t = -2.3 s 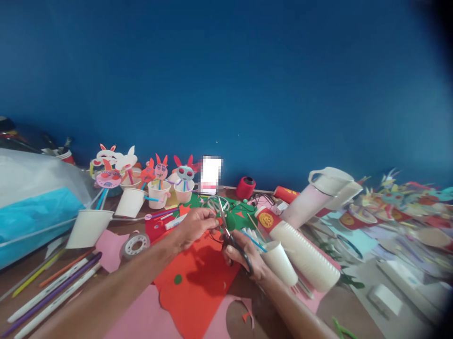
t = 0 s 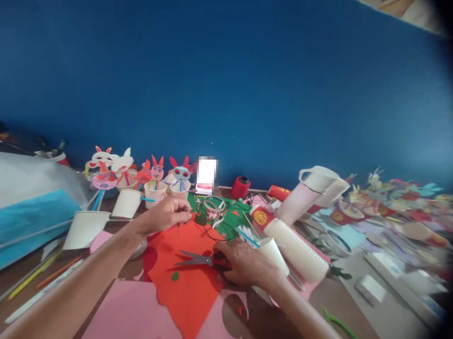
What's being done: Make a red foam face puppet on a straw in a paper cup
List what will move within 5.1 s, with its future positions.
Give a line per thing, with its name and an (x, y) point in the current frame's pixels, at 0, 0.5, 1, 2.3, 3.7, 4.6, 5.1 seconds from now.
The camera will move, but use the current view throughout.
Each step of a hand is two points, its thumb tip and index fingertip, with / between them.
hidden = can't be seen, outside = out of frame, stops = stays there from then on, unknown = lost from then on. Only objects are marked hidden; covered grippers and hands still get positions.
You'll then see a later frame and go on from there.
black-handled scissors: (205, 261) (206, 263) (202, 273) (207, 275) (209, 295) stops
small red foam piece: (193, 217) (186, 231) (190, 241) (191, 229) (207, 249) (207, 252) (206, 247)
left hand: (195, 216)/(187, 220) (187, 237)/(182, 243) (192, 246)/(185, 249) (190, 230)/(187, 239) (208, 252)/(204, 261) (208, 250)/(205, 258) (205, 247)/(201, 254)
right hand: (227, 272)/(217, 253) (224, 277)/(219, 263) (222, 288)/(216, 274) (221, 269)/(220, 273) (212, 250)/(209, 256) (212, 248)/(216, 260) (211, 245)/(212, 257)

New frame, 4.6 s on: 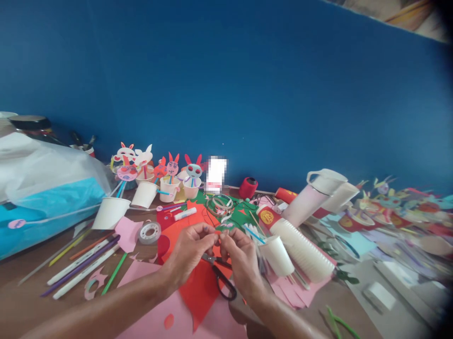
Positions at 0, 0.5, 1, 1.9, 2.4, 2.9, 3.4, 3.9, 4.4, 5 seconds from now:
black-handled scissors: (219, 273) (219, 273) (219, 267) (223, 267) (240, 222) (224, 236) (222, 237) stops
small red foam piece: (218, 237) (217, 233) (209, 222) (207, 227) (194, 205) (198, 211) (208, 224) stops
left hand: (220, 235)/(216, 242) (216, 232)/(213, 239) (206, 222)/(205, 222) (198, 234)/(193, 238) (192, 203)/(191, 207) (197, 209)/(196, 213) (207, 221)/(205, 223) stops
right hand: (223, 234)/(226, 245) (222, 232)/(222, 243) (226, 279)/(228, 264) (232, 275)/(228, 266) (252, 237)/(232, 223) (232, 254)/(218, 237) (225, 251)/(214, 237) (225, 252)/(215, 243) stops

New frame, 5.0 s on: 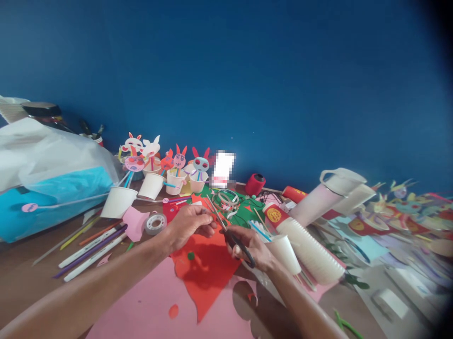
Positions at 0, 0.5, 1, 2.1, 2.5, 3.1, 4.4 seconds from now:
black-handled scissors: (230, 235) (232, 237) (233, 239) (228, 241) (235, 232) (237, 223) (225, 234)
small red foam piece: (214, 218) (215, 220) (216, 222) (221, 241) (224, 240) (223, 233) (212, 215)
left hand: (214, 218)/(213, 220) (214, 221)/(214, 223) (215, 223)/(214, 225) (215, 256)/(222, 263) (224, 247)/(223, 249) (222, 232)/(218, 238) (213, 214)/(212, 218)
right hand: (234, 249)/(221, 236) (234, 252)/(225, 240) (236, 257)/(227, 237) (227, 252)/(222, 234) (231, 242)/(229, 224) (229, 233)/(233, 219) (222, 245)/(219, 235)

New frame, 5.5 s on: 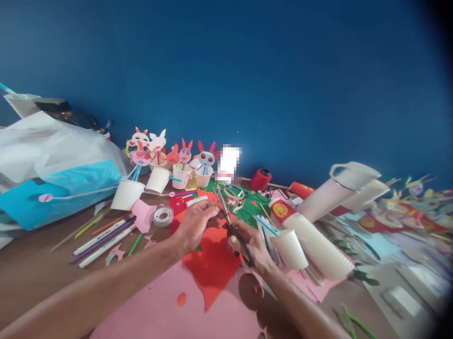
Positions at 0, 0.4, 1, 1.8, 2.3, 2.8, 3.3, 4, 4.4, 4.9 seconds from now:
black-handled scissors: (231, 226) (232, 228) (232, 227) (233, 228) (234, 229) (233, 229) (233, 231) (243, 220) stops
small red foam piece: (220, 211) (220, 211) (220, 210) (221, 211) (221, 212) (221, 213) (219, 214) (217, 218) (227, 238) (229, 234)
left hand: (221, 209)/(219, 213) (220, 209)/(217, 212) (221, 210)/(216, 212) (223, 211)/(217, 213) (222, 212)/(217, 214) (221, 214)/(217, 215) (219, 215)/(216, 215) (219, 220)/(215, 221) (224, 242)/(221, 246) (227, 239)/(225, 243)
right hand: (229, 238)/(226, 228) (230, 238)/(226, 229) (231, 239)/(226, 228) (232, 239)/(227, 229) (233, 241)/(227, 232) (232, 241)/(227, 232) (231, 245)/(227, 234) (241, 230)/(236, 221) (232, 240)/(235, 224) (231, 238)/(235, 223)

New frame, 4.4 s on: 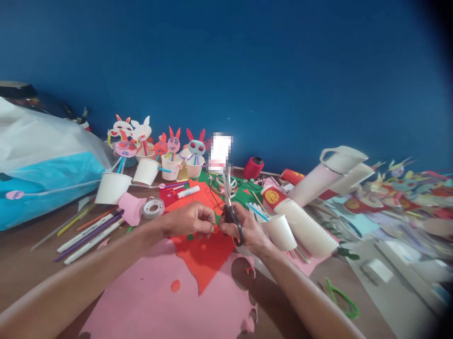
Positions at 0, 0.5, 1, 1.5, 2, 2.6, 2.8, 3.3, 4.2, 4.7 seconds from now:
black-handled scissors: (230, 209) (230, 209) (239, 205) (231, 208) (221, 219) stops
small red foam piece: (217, 226) (219, 223) (226, 217) (217, 209) (210, 199) stops
left hand: (214, 230)/(212, 234) (217, 228)/(216, 232) (226, 220)/(225, 224) (217, 208)/(215, 211) (209, 197)/(207, 199) (214, 201)/(211, 204) stops
right hand: (221, 228)/(225, 212) (221, 226)/(226, 212) (227, 217)/(234, 204) (224, 218)/(226, 210) (216, 231)/(214, 221) stops

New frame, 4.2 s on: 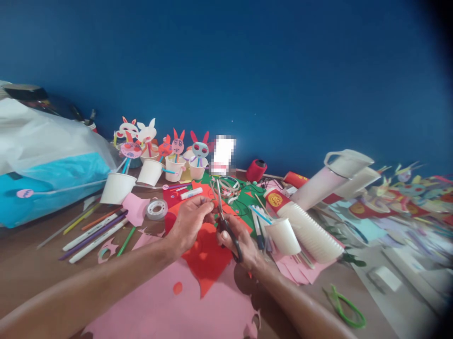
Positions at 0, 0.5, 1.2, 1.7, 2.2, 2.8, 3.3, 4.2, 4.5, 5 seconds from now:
black-handled scissors: (224, 221) (225, 221) (226, 222) (225, 220) (226, 221) (231, 214) (234, 216) (244, 209) (245, 208) (229, 218)
small red foam piece: (214, 203) (215, 204) (215, 204) (216, 206) (215, 206) (213, 207) (223, 224) (229, 222) (229, 221) (218, 205)
left hand: (214, 205)/(215, 207) (215, 205)/(214, 208) (216, 203)/(213, 207) (215, 205)/(215, 207) (214, 206)/(213, 209) (214, 209)/(211, 211) (218, 231)/(218, 235) (232, 228)/(227, 230) (231, 222)/(226, 227) (217, 205)/(215, 209)
right hand: (220, 235)/(218, 224) (220, 234)/(219, 223) (223, 233)/(221, 223) (226, 233)/(220, 224) (225, 236)/(221, 225) (229, 228)/(227, 220) (223, 233)/(228, 217) (231, 223)/(238, 209) (230, 222)/(238, 209) (226, 231)/(225, 221)

